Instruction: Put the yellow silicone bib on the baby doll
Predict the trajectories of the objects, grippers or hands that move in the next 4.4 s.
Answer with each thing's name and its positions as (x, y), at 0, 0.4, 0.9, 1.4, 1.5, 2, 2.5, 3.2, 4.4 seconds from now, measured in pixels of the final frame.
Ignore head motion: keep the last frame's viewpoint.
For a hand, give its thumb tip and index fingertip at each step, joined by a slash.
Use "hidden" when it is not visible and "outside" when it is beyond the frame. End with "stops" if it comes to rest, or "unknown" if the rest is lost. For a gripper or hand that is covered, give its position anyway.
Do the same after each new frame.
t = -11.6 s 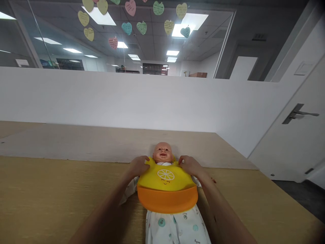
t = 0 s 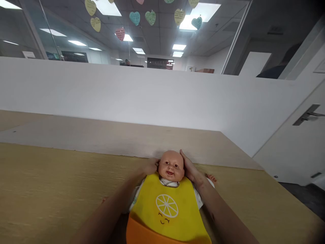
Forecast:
yellow silicone bib with orange pocket: (167, 214) (166, 215) (165, 221) (172, 227) (177, 229) (174, 226) (174, 222) hidden hidden
baby doll in white patterned onesie: (170, 176) (167, 175) (170, 178) (170, 178) (170, 178) (170, 178) (172, 177) outside hidden
left hand: (160, 170)/(165, 169) (156, 169)/(163, 168) (134, 188)/(131, 200) (138, 223)/(139, 209) (142, 229)/(142, 219) (135, 223)/(138, 217) (156, 219)/(152, 214) unknown
right hand: (179, 151)/(169, 156) (176, 151)/(169, 156) (200, 163)/(196, 166) (210, 231)/(206, 207) (217, 228)/(211, 208) (217, 230)/(210, 224) (193, 217)/(197, 203) unknown

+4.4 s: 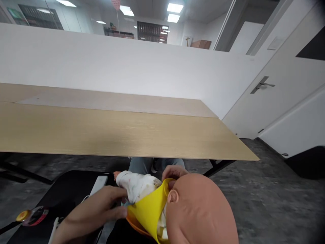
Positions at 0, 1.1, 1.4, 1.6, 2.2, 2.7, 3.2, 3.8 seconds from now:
yellow silicone bib with orange pocket: (149, 211) (147, 207) (148, 207) (147, 208) (147, 207) (148, 206) (148, 205) (141, 208)
baby doll in white patterned onesie: (190, 213) (175, 225) (174, 227) (173, 229) (170, 229) (170, 228) (169, 228) (165, 226)
left hand: (130, 208)/(133, 203) (158, 186)/(156, 196) (158, 187)/(157, 198) (158, 189)/(158, 199) (159, 188)/(160, 197) (159, 188)/(160, 197) (160, 186)/(161, 194) (154, 190)/(150, 194)
right hand: (168, 186)/(163, 182) (159, 193)/(160, 188) (162, 186)/(161, 191) (164, 186)/(164, 193) (167, 182)/(166, 188) (159, 195)/(163, 188) (164, 184)/(165, 190) (171, 177)/(169, 182)

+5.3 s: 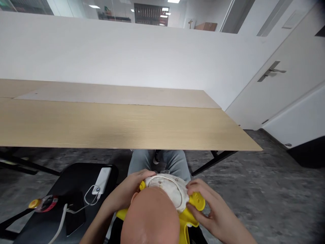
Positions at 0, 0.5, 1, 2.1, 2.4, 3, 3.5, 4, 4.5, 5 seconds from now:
yellow silicone bib with orange pocket: (185, 218) (191, 216) (138, 194) (160, 135) (162, 129) (162, 126) (161, 123) stops
baby doll in white patterned onesie: (155, 210) (161, 206) (164, 181) (163, 116) (163, 108) (163, 107) (162, 102) stops
right hand: (192, 207)/(188, 198) (188, 199)/(184, 178) (183, 178)/(173, 172) unknown

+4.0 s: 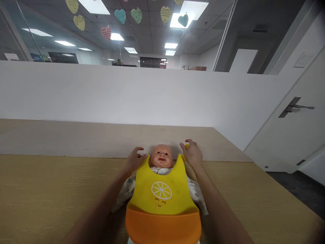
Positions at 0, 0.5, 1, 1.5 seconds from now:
yellow silicone bib with orange pocket: (162, 202) (162, 202) (163, 201) (164, 194)
left hand: (148, 155)/(144, 151) (145, 170)/(148, 163) (146, 168)/(146, 161) (145, 166)/(146, 166)
right hand: (184, 142)/(187, 141) (173, 165)/(174, 158) (177, 164)/(172, 159) (180, 162)/(176, 160)

